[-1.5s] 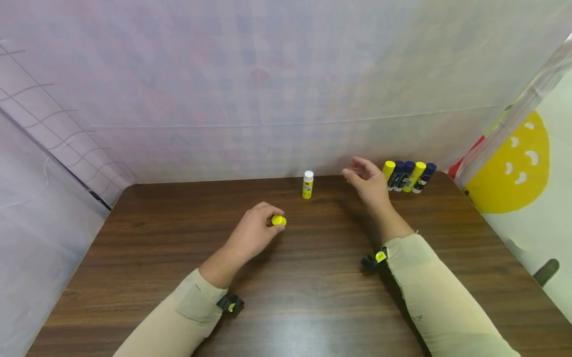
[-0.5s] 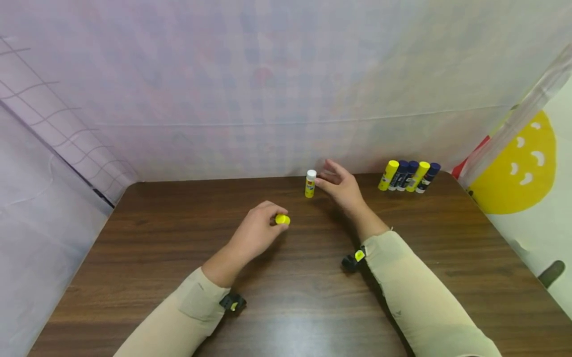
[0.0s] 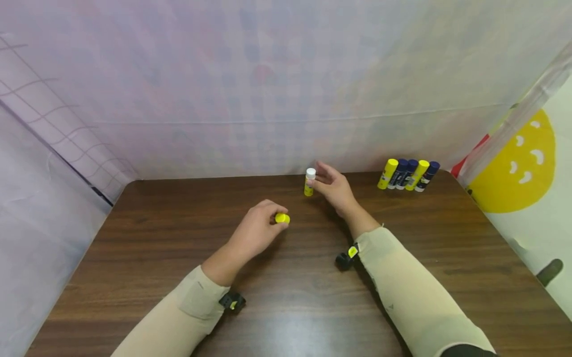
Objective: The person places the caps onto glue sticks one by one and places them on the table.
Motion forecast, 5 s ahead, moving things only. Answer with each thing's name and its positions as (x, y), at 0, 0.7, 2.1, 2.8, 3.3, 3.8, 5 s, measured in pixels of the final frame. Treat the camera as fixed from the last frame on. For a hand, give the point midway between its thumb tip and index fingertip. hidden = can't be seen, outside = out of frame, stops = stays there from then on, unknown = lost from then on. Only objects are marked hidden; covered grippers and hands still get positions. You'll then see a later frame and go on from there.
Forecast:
yellow glue stick cap: (282, 218) (284, 219) (290, 216) (291, 215) (291, 215) (292, 214) (292, 207)
yellow glue stick body: (309, 182) (309, 183) (310, 182) (311, 183) (317, 185) (320, 188) (327, 189)
right hand: (319, 171) (315, 180) (316, 180) (318, 181) (322, 183) (326, 187) (332, 187)

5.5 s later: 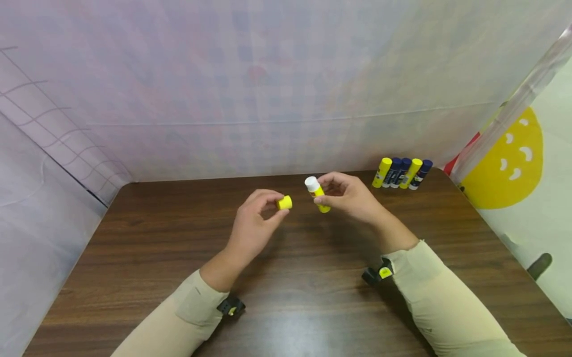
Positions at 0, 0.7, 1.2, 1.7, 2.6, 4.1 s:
yellow glue stick body: (318, 195) (311, 204) (308, 207) (310, 210) stops
right hand: (322, 193) (314, 206) (312, 210) (313, 212) (311, 213) (309, 215)

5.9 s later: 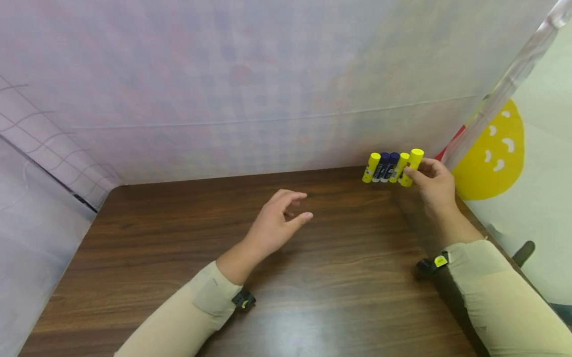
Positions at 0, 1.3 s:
left hand: (317, 205) (331, 205)

